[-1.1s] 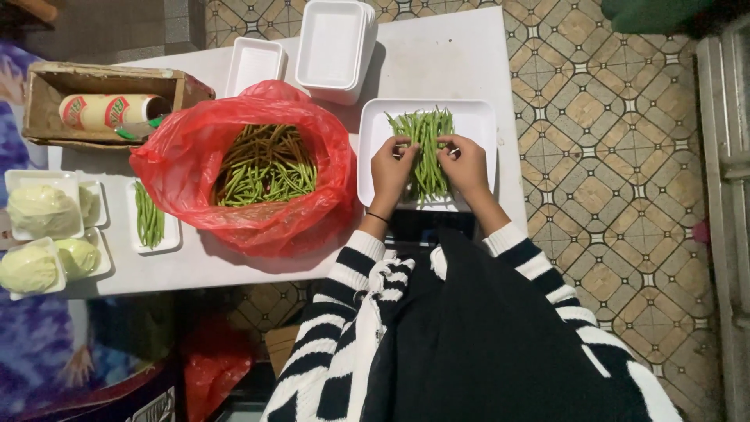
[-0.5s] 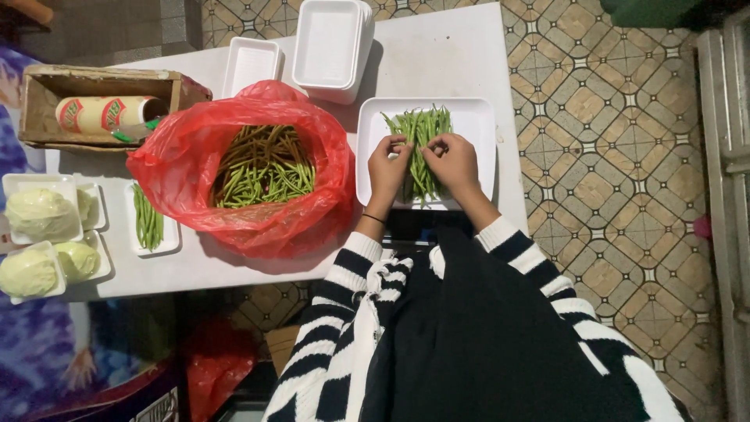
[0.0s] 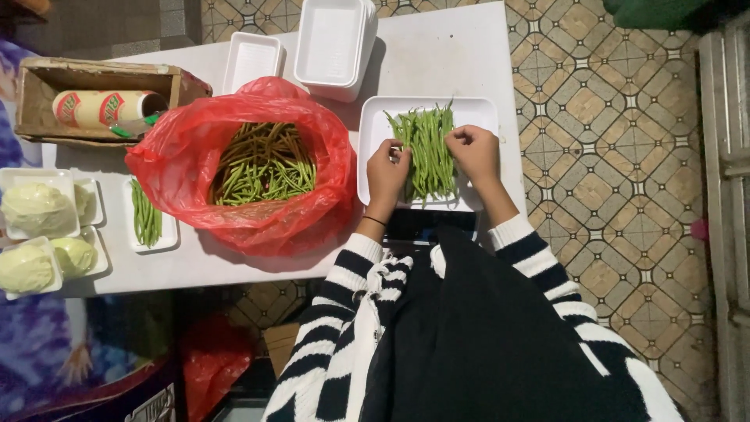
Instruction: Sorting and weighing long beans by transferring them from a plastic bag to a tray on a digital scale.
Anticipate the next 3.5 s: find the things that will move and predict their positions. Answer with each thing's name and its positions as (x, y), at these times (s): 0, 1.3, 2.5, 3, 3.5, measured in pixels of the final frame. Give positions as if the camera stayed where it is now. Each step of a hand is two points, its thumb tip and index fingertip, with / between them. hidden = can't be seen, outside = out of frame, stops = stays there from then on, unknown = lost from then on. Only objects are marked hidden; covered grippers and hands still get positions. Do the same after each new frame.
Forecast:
left hand: (409, 150)/(402, 145) (412, 154)/(405, 143) (426, 144)/(403, 120) (417, 142)/(393, 119) (321, 159)/(319, 127)
right hand: (446, 140)/(446, 138) (445, 157)/(442, 139) (430, 158)/(441, 118) (428, 153)/(446, 114) (451, 140)/(456, 118)

